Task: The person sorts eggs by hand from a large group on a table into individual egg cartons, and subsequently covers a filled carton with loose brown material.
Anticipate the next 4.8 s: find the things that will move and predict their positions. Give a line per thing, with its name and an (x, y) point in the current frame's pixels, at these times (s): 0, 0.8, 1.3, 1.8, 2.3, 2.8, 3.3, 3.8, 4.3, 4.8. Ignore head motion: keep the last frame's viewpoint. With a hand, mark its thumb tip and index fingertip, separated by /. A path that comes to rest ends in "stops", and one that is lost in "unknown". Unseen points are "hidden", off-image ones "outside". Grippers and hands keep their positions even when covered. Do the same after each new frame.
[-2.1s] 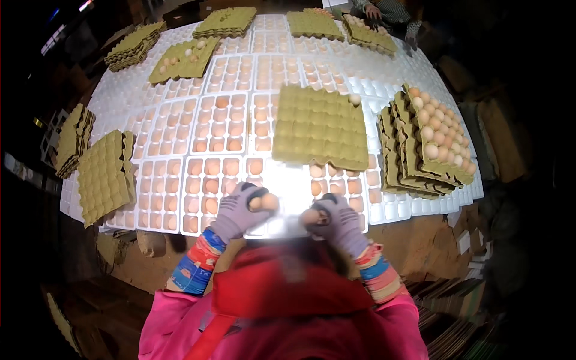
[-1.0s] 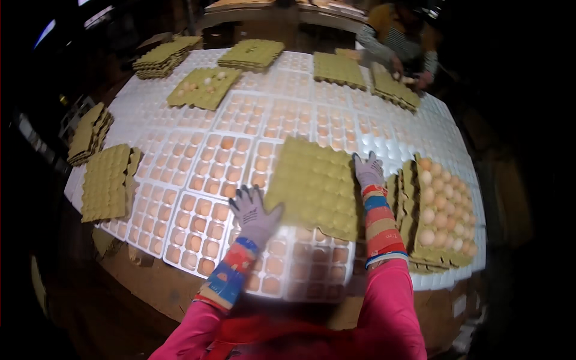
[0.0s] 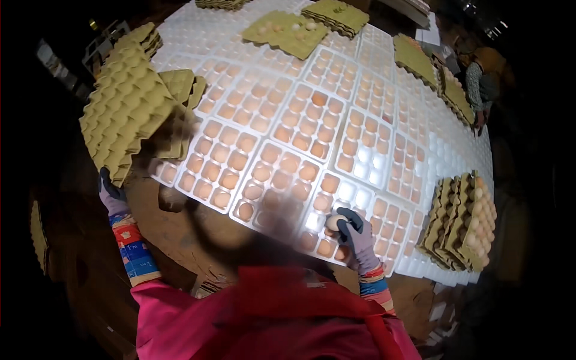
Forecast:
empty green pulp egg tray: (124, 110) (133, 117) (170, 100) (167, 108) stops
pale cream egg: (335, 222) (313, 213) hidden hidden hidden hidden hidden hidden hidden hidden
handful of brown eggs: hidden hidden hidden hidden (462, 236) (464, 222) (455, 214) (444, 204) (403, 183) (361, 163)
left hand: (113, 171)/(109, 165) (155, 145)/(156, 147) (160, 141)/(156, 139) (284, 150)/(275, 130) (462, 240)/(467, 223) (460, 229)/(467, 217) (471, 210)/(477, 196) (446, 215)/(443, 191) (350, 200)/(346, 185) (365, 165)/(365, 152)
right hand: (341, 223)/(339, 214) (322, 215)/(324, 203) (327, 221)/(333, 211) (462, 258)/(477, 244) (487, 246)/(489, 237) (473, 235)/(477, 228) (482, 231)/(488, 216) (481, 231)/(491, 217) (368, 208)/(373, 190) (377, 155)/(379, 144)

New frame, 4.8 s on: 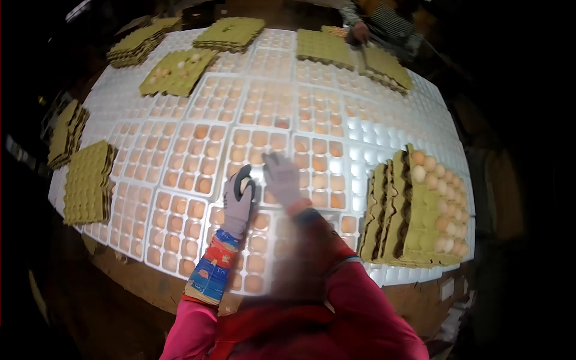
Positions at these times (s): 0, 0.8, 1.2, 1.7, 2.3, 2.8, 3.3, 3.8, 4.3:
left hand: (250, 186)/(247, 171) (432, 188)/(442, 174) (428, 212)/(441, 190) (407, 156)/(403, 145) (428, 177)/(431, 162) (303, 159)/(293, 147) (245, 181)/(240, 165) (329, 171)/(334, 158) (345, 117)/(343, 106)
right hand: (266, 169)/(267, 156) (433, 221)/(434, 209) (466, 220)/(462, 209) (447, 239)/(445, 218) (437, 185)/(439, 169) (376, 290)/(375, 265) (329, 226)/(338, 210) (356, 153)/(362, 146) (352, 135)/(355, 128)

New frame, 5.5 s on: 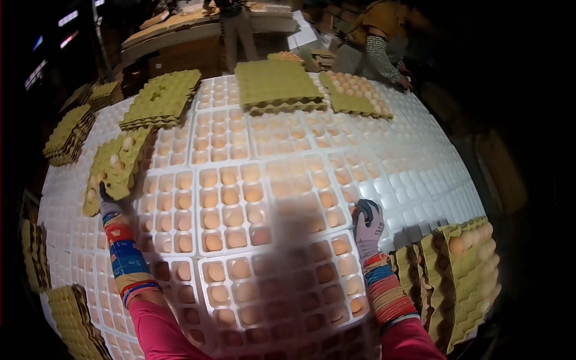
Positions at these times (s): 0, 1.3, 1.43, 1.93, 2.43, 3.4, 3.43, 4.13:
green pulp tray with a few eggs: (115, 169) (294, 192) stops
left hand: (102, 181)/(105, 173) (440, 312)/(457, 273) (465, 333)/(488, 298) (472, 294)/(474, 271) (325, 202)/(323, 195) (489, 301)/(485, 289) (483, 303)/(482, 290) (471, 281)/(476, 259)
right hand: (361, 213)/(363, 202) (480, 307)/(492, 281) (477, 307)/(489, 284) (500, 292)/(496, 281) (480, 308)/(484, 300) (475, 290)/(481, 274) (474, 291)/(479, 276) (493, 261)/(484, 261)

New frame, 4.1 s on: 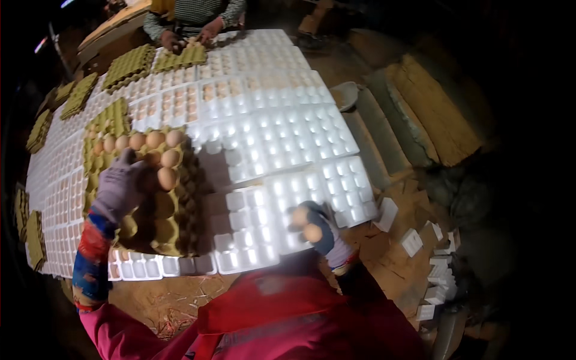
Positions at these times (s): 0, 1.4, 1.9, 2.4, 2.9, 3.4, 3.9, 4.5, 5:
left hand: (143, 189)/(147, 165) (307, 195)/(299, 174) (147, 194)/(147, 162) (151, 158)/(148, 148) (152, 153)/(153, 124) (158, 146)/(161, 125) (292, 154)/(289, 139) (300, 135)/(298, 123) (318, 136)/(314, 114)
right hand: (307, 213)/(296, 211) (330, 191)/(324, 182) (180, 194)/(172, 169) (186, 152)/(184, 135) (185, 150)/(195, 133) (331, 152)/(337, 140) (326, 122)/(323, 111) (315, 117)/(315, 106) (312, 118)/(313, 112)

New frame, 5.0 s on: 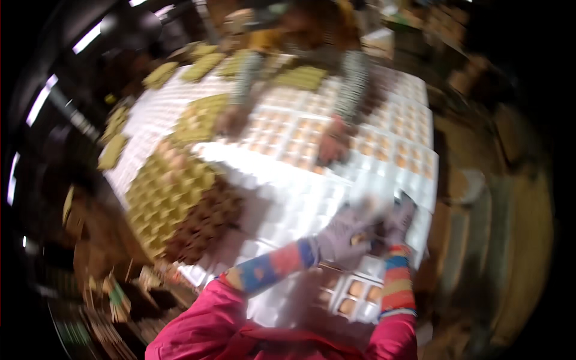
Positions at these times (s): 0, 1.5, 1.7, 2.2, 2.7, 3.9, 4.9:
pair of brown eggs: hidden (185, 147) (182, 148) (268, 243) (409, 252) hidden hidden
left hand: (365, 243)/(376, 214) (172, 144)/(179, 133) (170, 152)/(175, 134) (167, 151)/(173, 136) (175, 143)/(180, 122) (375, 251)/(391, 216) (140, 213)/(128, 193)
right hand: (393, 204)/(399, 195) (183, 156)/(196, 146) (182, 156)/(192, 143) (273, 234)/(270, 222) (416, 244)/(426, 240) (420, 249)/(431, 238) (170, 259)/(169, 243)

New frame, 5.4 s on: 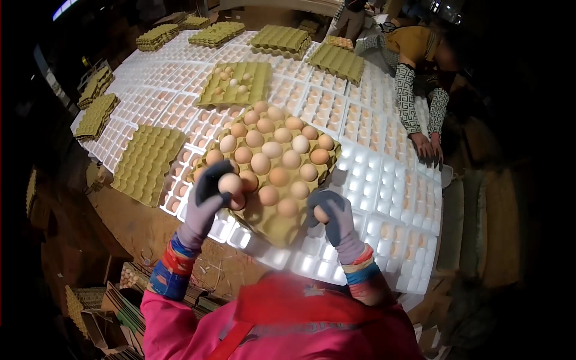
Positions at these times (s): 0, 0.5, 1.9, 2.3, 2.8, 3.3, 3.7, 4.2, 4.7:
left hand: (226, 190)/(229, 170) (255, 185)/(263, 159) (393, 219)/(395, 207) (406, 193)/(406, 189) (406, 232)/(408, 216) (264, 182)/(251, 153) (246, 148)/(232, 122) (267, 154)/(271, 145) (259, 147)/(269, 130)
right hand: (311, 209)/(312, 191) (323, 198)/(325, 171) (431, 223)/(432, 215) (423, 188)/(426, 179) (421, 166)/(421, 166) (372, 166)/(371, 153) (319, 159)/(316, 155) (312, 137)/(305, 132) (283, 153)/(289, 136)

